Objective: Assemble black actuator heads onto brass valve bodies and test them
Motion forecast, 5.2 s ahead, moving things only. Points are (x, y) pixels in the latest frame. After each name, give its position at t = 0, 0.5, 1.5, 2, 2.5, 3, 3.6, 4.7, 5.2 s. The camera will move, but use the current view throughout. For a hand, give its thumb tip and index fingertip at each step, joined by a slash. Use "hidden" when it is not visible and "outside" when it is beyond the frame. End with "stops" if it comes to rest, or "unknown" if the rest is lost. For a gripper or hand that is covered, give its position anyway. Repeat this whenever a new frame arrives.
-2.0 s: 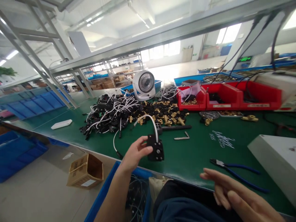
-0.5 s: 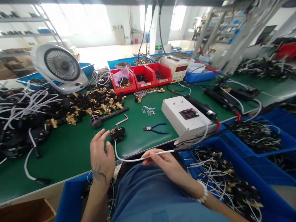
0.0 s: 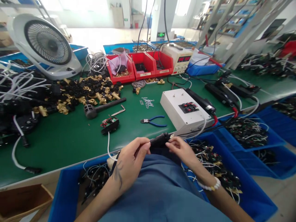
black actuator head with white cable: (110, 126) (110, 126) (110, 126) (110, 126) (110, 126) (117, 123) (128, 125) stops
black mallet: (98, 109) (98, 109) (98, 109) (98, 109) (98, 109) (98, 109) (98, 109) (46, 115) (40, 123)
left hand: (147, 143)/(152, 145) (150, 146)/(154, 142) (147, 146)/(150, 142) (148, 147)/(150, 145) (136, 131)/(134, 124) (127, 128)/(116, 116) (136, 133)/(129, 118) (61, 117)/(59, 121) unknown
right hand: (165, 144)/(168, 143) (167, 140)/(167, 143) (177, 135)/(170, 133) (174, 142)/(168, 139) (175, 135)/(170, 134) (174, 92)/(172, 95) (176, 90)/(174, 96) (174, 91)/(174, 95) (174, 88)/(175, 89)

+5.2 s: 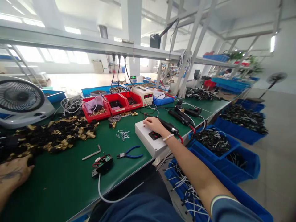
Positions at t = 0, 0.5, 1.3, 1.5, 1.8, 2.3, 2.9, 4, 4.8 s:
black actuator head with white cable: (103, 165) (103, 165) (103, 165) (103, 165) (103, 165) (106, 158) (107, 155) (91, 176) (101, 167)
brass valve body with black collar: hidden (75, 171) (104, 190) (103, 194) (99, 201) (111, 185) (111, 187) (105, 194) (110, 185)
right hand: (142, 120)/(144, 120) (112, 177)/(116, 152) (106, 204)/(104, 177) (105, 207)/(104, 180) (104, 210)/(99, 188) (114, 183)/(111, 173) (116, 182)/(109, 177) (106, 192)/(104, 180) (123, 161)/(114, 154)

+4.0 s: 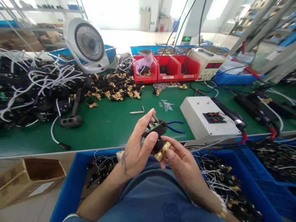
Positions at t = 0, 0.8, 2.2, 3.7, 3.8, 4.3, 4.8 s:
black actuator head with white cable: (156, 129) (162, 126) (143, 123) (147, 129) (147, 128) (148, 130) (149, 127)
brass valve body with black collar: (161, 149) (169, 144) (149, 130) (153, 143) (154, 143) (156, 146) (153, 137)
left hand: (155, 132)/(154, 110) (168, 150)/(157, 120) (150, 134)/(140, 120) (156, 146)/(144, 120) (156, 147)/(145, 120) (158, 150)/(147, 122) (155, 141)/(146, 121)
right hand: (166, 149)/(158, 138) (190, 129)/(173, 119) (150, 99)/(152, 98) (155, 127)/(152, 128) (157, 125)/(153, 126) (158, 128)/(154, 132) (160, 120)/(158, 112)

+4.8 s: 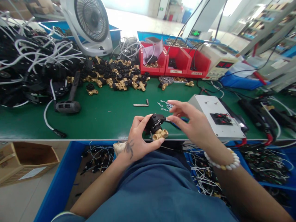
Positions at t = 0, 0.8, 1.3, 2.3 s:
blue-handled cutting pliers: hidden (185, 115) (179, 117) hidden
right hand: (168, 116)/(167, 107) (189, 113)/(176, 120) (182, 117)/(178, 111) unknown

